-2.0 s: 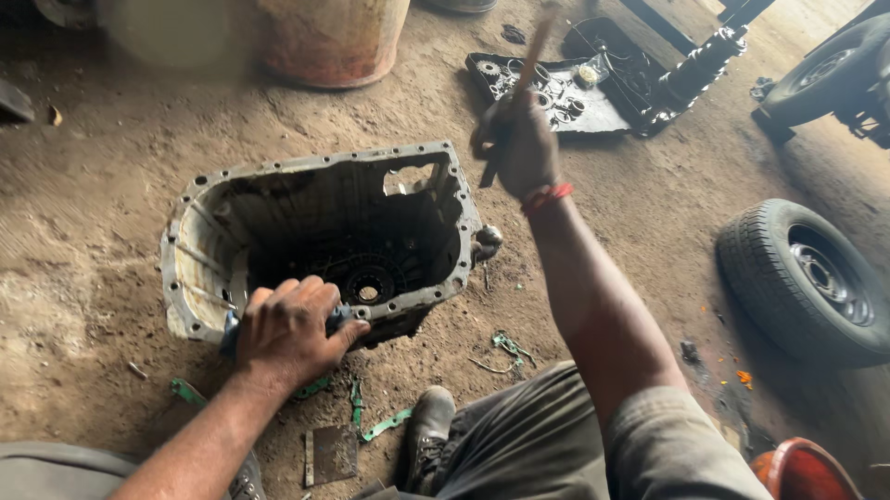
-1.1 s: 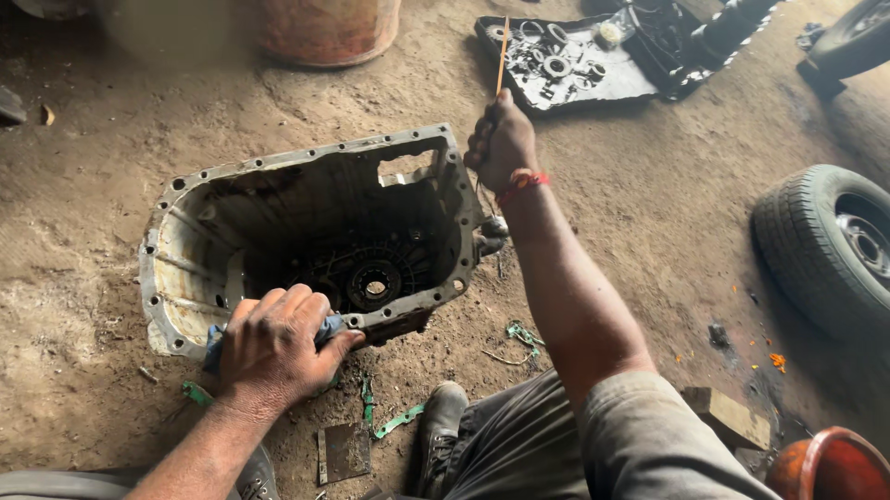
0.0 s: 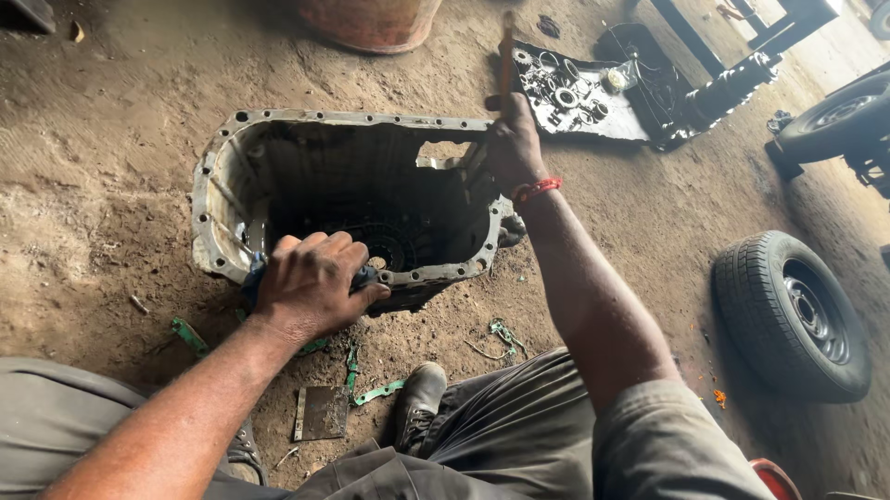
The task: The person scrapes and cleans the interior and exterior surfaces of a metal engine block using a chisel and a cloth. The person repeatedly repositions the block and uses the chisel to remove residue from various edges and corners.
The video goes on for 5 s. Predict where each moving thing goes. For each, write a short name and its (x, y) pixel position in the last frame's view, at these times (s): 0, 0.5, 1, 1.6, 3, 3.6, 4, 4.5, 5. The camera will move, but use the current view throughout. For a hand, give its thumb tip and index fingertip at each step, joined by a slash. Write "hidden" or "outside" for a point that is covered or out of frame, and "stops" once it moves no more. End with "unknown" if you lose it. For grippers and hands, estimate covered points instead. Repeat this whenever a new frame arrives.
flat orange scraper blade: (505, 100) (550, 133) (499, 162) (468, 199) (593, 129) (548, 109) (533, 117) (529, 119) (539, 107)
right hand: (500, 124)/(489, 105) (522, 153)/(527, 139) (493, 176)/(487, 171) (490, 205)/(490, 210) (582, 132)/(587, 113) (571, 103)/(528, 135) (554, 117)/(518, 160) (553, 102)/(523, 135) (553, 111)/(519, 140)

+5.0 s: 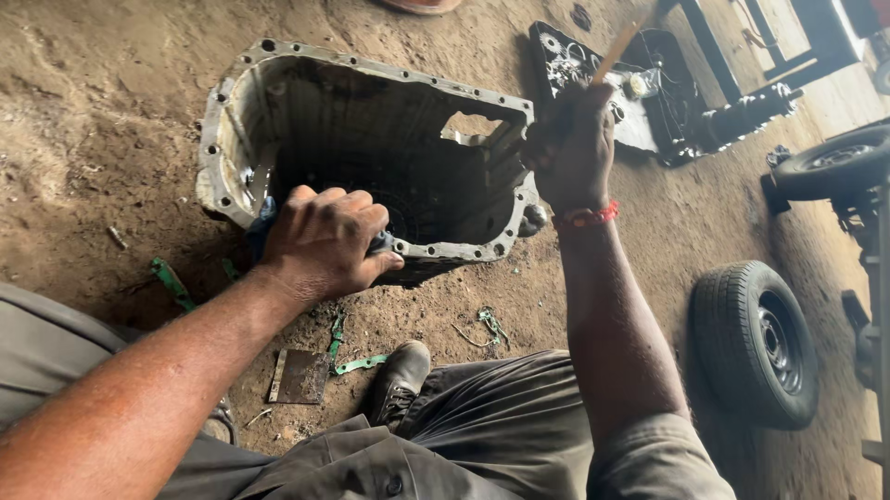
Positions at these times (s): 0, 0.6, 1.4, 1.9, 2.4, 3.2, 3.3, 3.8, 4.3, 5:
hollow metal engine block: (367, 156) (366, 158) (367, 156) (367, 158) (374, 167) (370, 158) (367, 156) (384, 135) (427, 124) (421, 116)
flat orange scraper blade: (587, 97) (585, 101) (587, 104) (590, 104) (581, 105) (584, 91) (594, 93) (613, 195) (592, 223) (605, 238)
blue cloth rag: (314, 231) (316, 235) (315, 231) (315, 231) (321, 237) (316, 228) (310, 227) (297, 205) (336, 157) (331, 114)
left hand: (398, 271)/(363, 245) (396, 272)/(364, 240) (395, 267)/(362, 240) (399, 267)/(363, 240) (394, 267)/(367, 237) (395, 268)/(360, 235) (392, 266)/(357, 233) (377, 244)/(348, 212) (401, 177)/(334, 162) (394, 141)/(325, 121)
right hand: (601, 104)/(558, 128) (625, 60)/(585, 102) (635, 51)/(589, 56) (625, 40)/(592, 80) (608, 44)/(562, 44) (612, 49)/(585, 87) (602, 63)/(581, 87) (624, 175)/(599, 166) (602, 213)/(576, 209) (607, 227)/(595, 211)

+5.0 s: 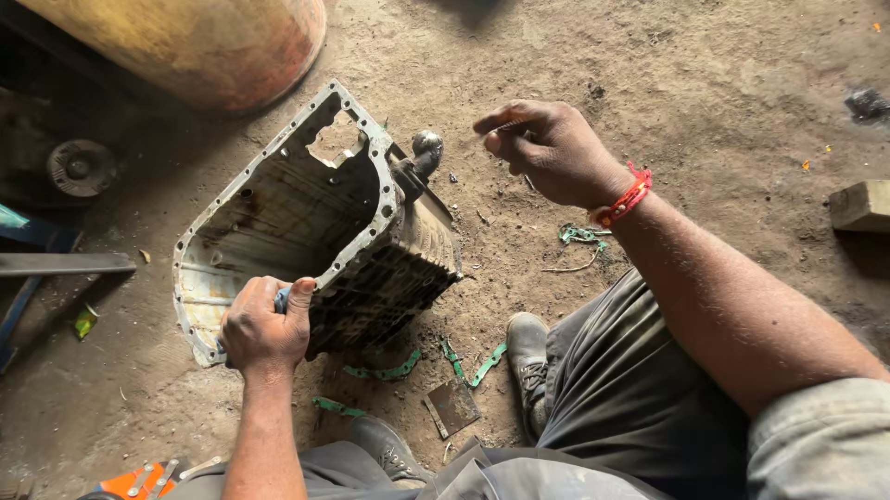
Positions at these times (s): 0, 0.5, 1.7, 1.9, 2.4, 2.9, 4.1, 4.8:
hollow metal engine block: (323, 233) (325, 228) (319, 189) (310, 198) (302, 206) (308, 208) (317, 207) (313, 187)
flat orange scraper blade: (512, 139) (474, 150) (449, 269) (455, 266) (454, 271) (476, 275) (465, 235) (443, 238)
blue cloth rag: (275, 303) (280, 305) (253, 219) (260, 226) (265, 239) (279, 240) (263, 216) (261, 210)
left hand: (313, 275)/(289, 300) (313, 280)/(289, 304) (304, 214)/(259, 227) (307, 222)/(263, 233) (314, 232)/(267, 251) (330, 232)/(280, 243) (313, 209)/(268, 223) (313, 201)/(267, 216)
right hand: (492, 138)/(481, 132) (470, 146)/(454, 157) (442, 268)/(451, 241) (451, 266)/(454, 229) (457, 273)/(457, 236) (466, 265)/(455, 236) (473, 244)/(461, 225) (442, 237)/(420, 191)

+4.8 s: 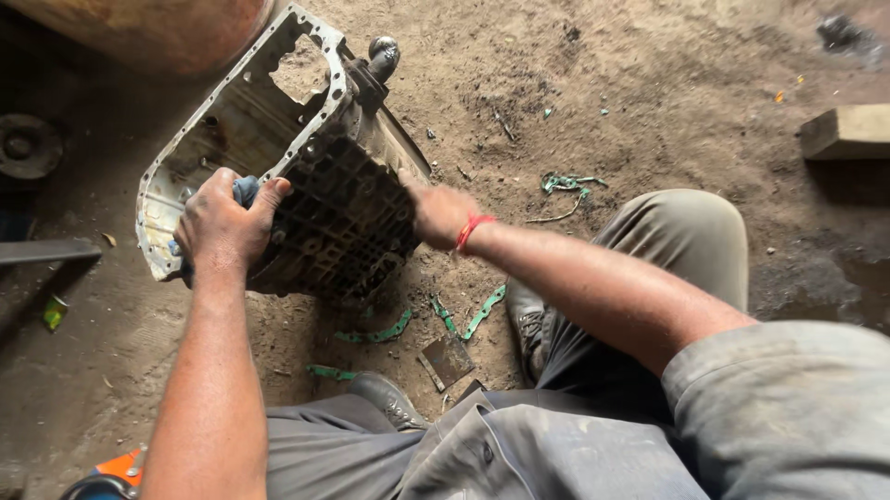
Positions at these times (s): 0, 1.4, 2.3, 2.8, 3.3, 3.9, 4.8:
hollow metal engine block: (289, 167) (296, 166) (308, 200) (296, 193) (286, 193) (283, 188) (295, 200)
flat orange scraper blade: (428, 208) (445, 181) outside outside (459, 93) (456, 95) (484, 120)
blue cloth rag: (239, 194) (255, 231) (260, 306) (253, 277) (308, 267) (232, 292) (304, 285)
left hand: (291, 180)/(247, 200) (309, 215)/(258, 242) (345, 287)/(289, 297) (303, 250)/(299, 267) (386, 238)/(344, 227) (316, 295)/(289, 277) (321, 254)/(309, 252)
right hand: (427, 207)/(400, 162) (422, 163)/(404, 151) outside (527, 14)/outside (445, 108)/(429, 87) (466, 102)/(457, 97) (489, 117)/(479, 122)

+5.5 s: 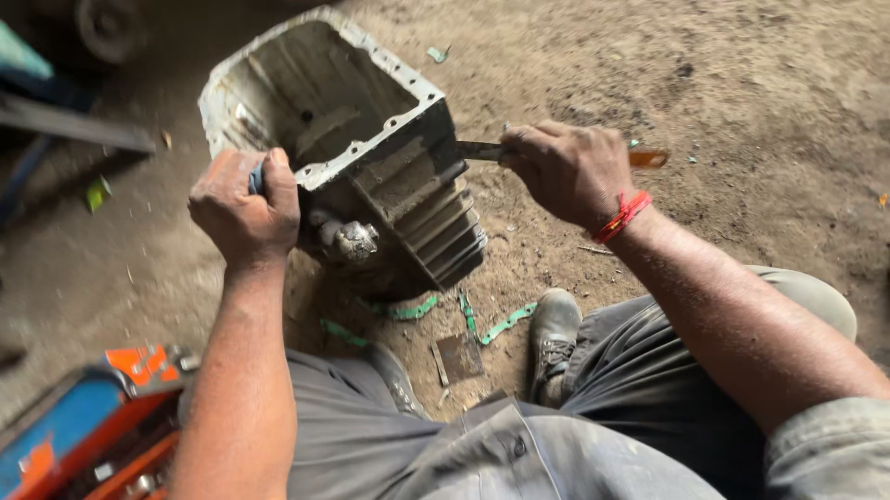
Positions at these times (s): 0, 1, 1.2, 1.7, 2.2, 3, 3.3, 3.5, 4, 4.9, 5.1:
hollow metal engine block: (348, 156) (373, 155) (371, 145) (374, 148) (342, 128) (324, 121) (334, 113) (331, 118) (341, 126) (342, 121) (350, 120)
flat orange scraper blade: (559, 154) (581, 197) (555, 204) (527, 156) (500, 199) (458, 170) (457, 171) (458, 191) (458, 214) (470, 182) (462, 225)
blue cloth rag: (257, 178) (368, 236) (370, 234) (289, 135) (185, 114) (273, 139) (261, 142) (264, 149) (248, 154) stops
left hand: (272, 157)/(273, 168) (405, 214)/(383, 209) (408, 211)/(387, 206) (304, 115)/(302, 135) (206, 79)/(208, 121) (301, 116)/(277, 152) (296, 110)/(269, 141) (295, 113)/(271, 144) (284, 123)/(265, 154) stops
right hand: (500, 157)/(509, 140) (511, 200)/(545, 200) (489, 210)/(525, 208) (495, 163)/(499, 138) (493, 192)/(466, 129) (434, 151)/(426, 120) (436, 156)/(428, 104) (439, 181)/(422, 131) (446, 193)/(423, 141) (457, 177)/(437, 134) (446, 192)/(425, 143)

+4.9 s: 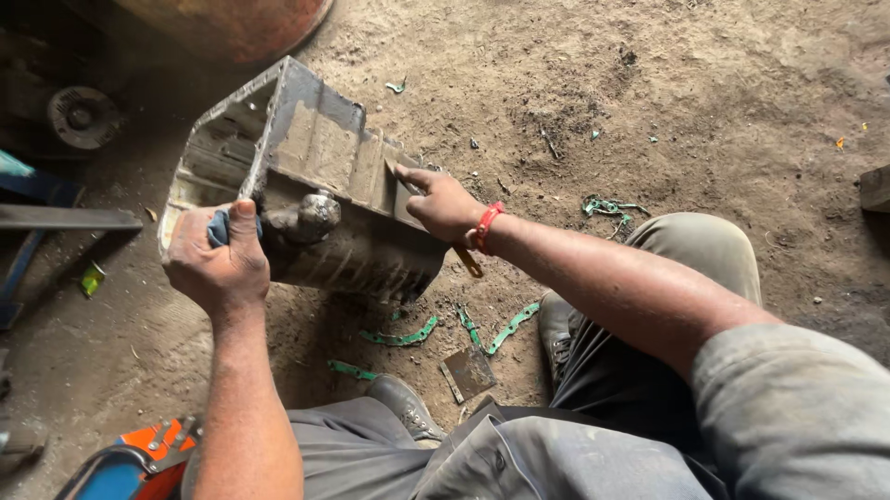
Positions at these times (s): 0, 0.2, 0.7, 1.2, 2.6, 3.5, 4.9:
hollow metal engine block: (303, 187) (310, 185) (300, 189) (294, 200) (280, 242) (241, 253) (308, 173)
flat orange scraper blade: (434, 219) (433, 260) (433, 212) (427, 245) (500, 143) (443, 157) (417, 170)
blue cloth rag: (221, 228) (221, 229) (230, 227) (235, 228) (257, 207) (243, 238) (253, 202)
left hand: (250, 201)/(236, 230) (251, 202)/(239, 230) (256, 202)/(246, 226) (264, 195)/(249, 216) (270, 197)/(255, 196) (247, 223)/(241, 228) (275, 171)/(267, 192)
right hand: (420, 217)/(397, 182) (412, 232)/(386, 192) (403, 200)/(399, 152) (418, 227)/(377, 191) (459, 134)/(446, 116) (413, 155)/(446, 179) (420, 174)/(392, 135)

